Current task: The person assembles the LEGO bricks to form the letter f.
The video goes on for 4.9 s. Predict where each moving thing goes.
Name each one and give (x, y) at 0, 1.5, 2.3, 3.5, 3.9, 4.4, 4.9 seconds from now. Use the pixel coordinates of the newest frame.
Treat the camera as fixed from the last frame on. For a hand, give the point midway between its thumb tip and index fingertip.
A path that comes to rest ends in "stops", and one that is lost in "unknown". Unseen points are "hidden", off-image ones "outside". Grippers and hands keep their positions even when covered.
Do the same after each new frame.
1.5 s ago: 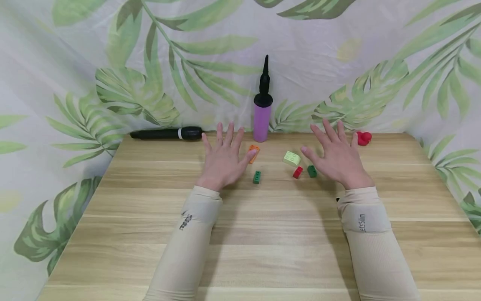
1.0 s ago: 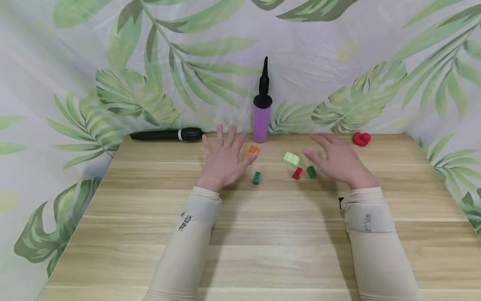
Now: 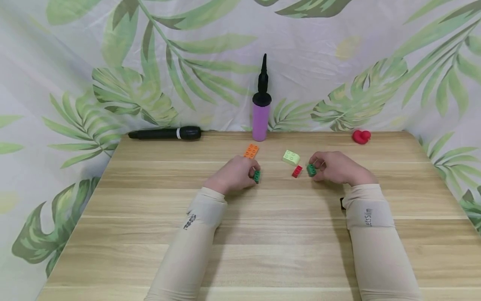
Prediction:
small dark green LEGO brick: (257, 176) (272, 180) stops
small dark green LEGO brick: (311, 170) (281, 172) (273, 176) stops
left hand: (248, 176) (261, 181) (260, 183) (261, 182) (257, 177) (238, 155) (238, 158)
right hand: (302, 171) (273, 174) (266, 178) stops

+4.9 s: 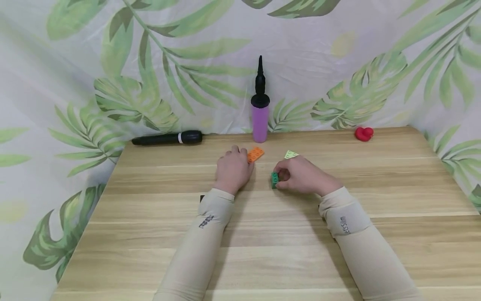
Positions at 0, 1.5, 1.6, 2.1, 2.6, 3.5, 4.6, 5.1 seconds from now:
orange LEGO plate: (255, 155) (274, 164) (275, 164) (278, 170) (278, 173) stops
left hand: (239, 160) (257, 167) (258, 168) (260, 174) (260, 177) stops
right hand: (266, 181) (271, 164) (272, 166) (275, 173) (275, 176) (275, 179) (276, 179) (294, 168)

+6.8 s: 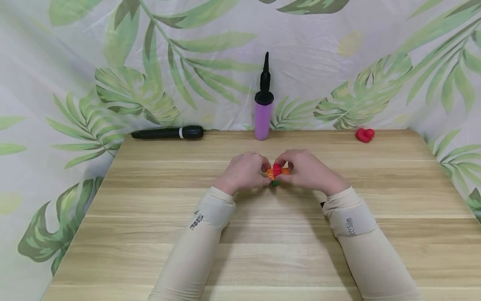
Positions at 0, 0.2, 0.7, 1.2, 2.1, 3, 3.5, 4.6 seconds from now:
pale lime LEGO brick: hidden hidden hidden hidden (293, 155) (290, 156) (285, 165) (283, 167)
right hand: (267, 174) (267, 174) (267, 174) (271, 170) (284, 155) (282, 161) (277, 166) (276, 168)

